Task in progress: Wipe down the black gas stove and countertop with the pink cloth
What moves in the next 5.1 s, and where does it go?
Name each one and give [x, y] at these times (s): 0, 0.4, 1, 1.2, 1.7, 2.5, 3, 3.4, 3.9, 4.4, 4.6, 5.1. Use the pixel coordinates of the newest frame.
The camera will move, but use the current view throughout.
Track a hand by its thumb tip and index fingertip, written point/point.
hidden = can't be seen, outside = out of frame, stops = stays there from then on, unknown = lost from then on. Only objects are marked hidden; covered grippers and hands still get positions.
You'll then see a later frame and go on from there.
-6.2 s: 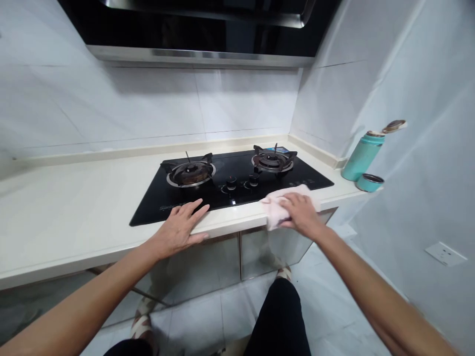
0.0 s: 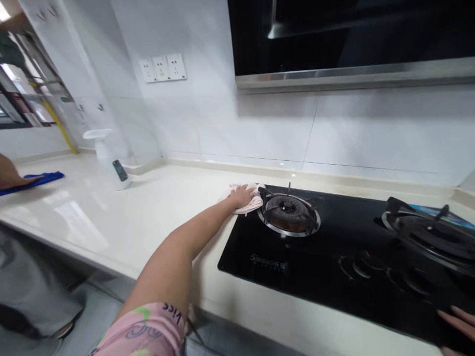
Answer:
pink cloth: [247, 199] [236, 232] [317, 280] [316, 291] [150, 264] [304, 337] [282, 326] [153, 274] [226, 291] outside outside [306, 340]
left hand: [253, 196]/[256, 189] [248, 226]/[250, 213] [365, 298]/[345, 260] [368, 323]/[346, 274] [169, 256]/[173, 239] outside/[328, 325] outside/[295, 310] [162, 297]/[166, 263] [235, 322]/[237, 282] outside/[415, 355] outside [265, 268]/[262, 251]

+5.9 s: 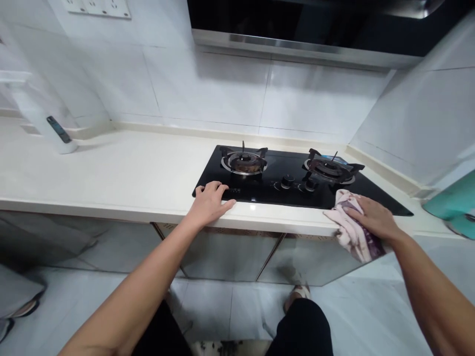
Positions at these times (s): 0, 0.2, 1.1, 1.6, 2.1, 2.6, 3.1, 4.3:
pink cloth: [356, 226] [300, 220] [369, 219] [360, 223] [230, 213] [325, 225] [297, 223] [271, 202]
left hand: [232, 200]/[228, 190] [232, 200]/[229, 190] [225, 194]/[224, 189] [229, 196]/[227, 190] [220, 192]/[223, 189] [226, 196]/[223, 189] [233, 199]/[228, 190] [227, 194]/[226, 193]
right hand: [339, 207]/[343, 198] [288, 208]/[292, 198] [368, 199]/[373, 204] [350, 232]/[361, 215] [221, 231]/[224, 206] [327, 237]/[324, 217] [292, 237]/[295, 214] [275, 196]/[281, 182]

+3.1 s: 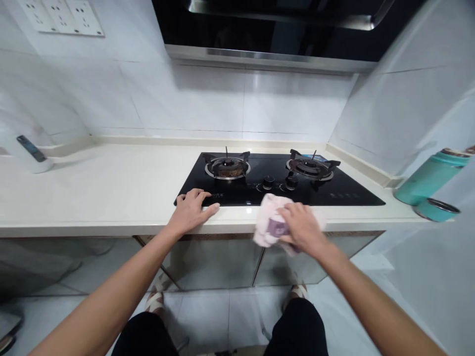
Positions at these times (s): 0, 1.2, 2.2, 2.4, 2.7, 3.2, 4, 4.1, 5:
pink cloth: [281, 222] [254, 204] [260, 213] [247, 213] [176, 211] [179, 222] [192, 224] [159, 228] [237, 225]
left hand: [217, 205]/[212, 197] [210, 201]/[210, 200] [273, 215]/[266, 205] [252, 211]/[252, 202] [176, 204]/[177, 192] [199, 229]/[189, 214] [202, 244]/[195, 220] [172, 244]/[164, 220] [252, 243]/[244, 218]
right hand: [277, 237]/[278, 214] [256, 199]/[262, 185] [286, 198]/[281, 194] [284, 200]/[280, 199] [283, 203]/[280, 199] [280, 200]/[278, 200] [280, 202]/[282, 200] [279, 203]/[281, 200] [276, 204]/[280, 200]

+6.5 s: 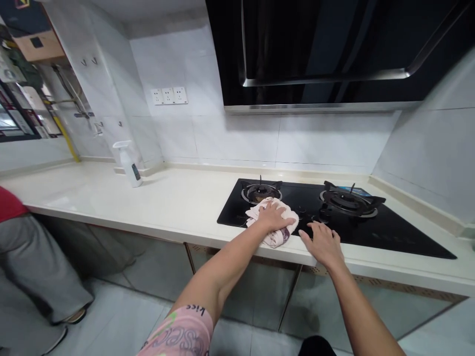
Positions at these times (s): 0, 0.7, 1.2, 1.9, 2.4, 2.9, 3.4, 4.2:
pink cloth: [273, 222] [279, 221] [256, 227] [175, 227] [289, 253] [203, 239] [215, 245] [257, 228]
left hand: [297, 222]/[287, 210] [303, 227]/[294, 210] [272, 229]/[267, 216] [182, 218]/[178, 217] [304, 267]/[295, 247] [211, 249]/[209, 232] [227, 247]/[218, 233] [273, 221]/[265, 210]
right hand: [303, 231]/[307, 226] [310, 224]/[304, 223] [307, 234]/[309, 228] [300, 234]/[306, 227] [309, 235]/[307, 227] [305, 235]/[308, 227] [302, 234]/[307, 227] [304, 231]/[306, 226]

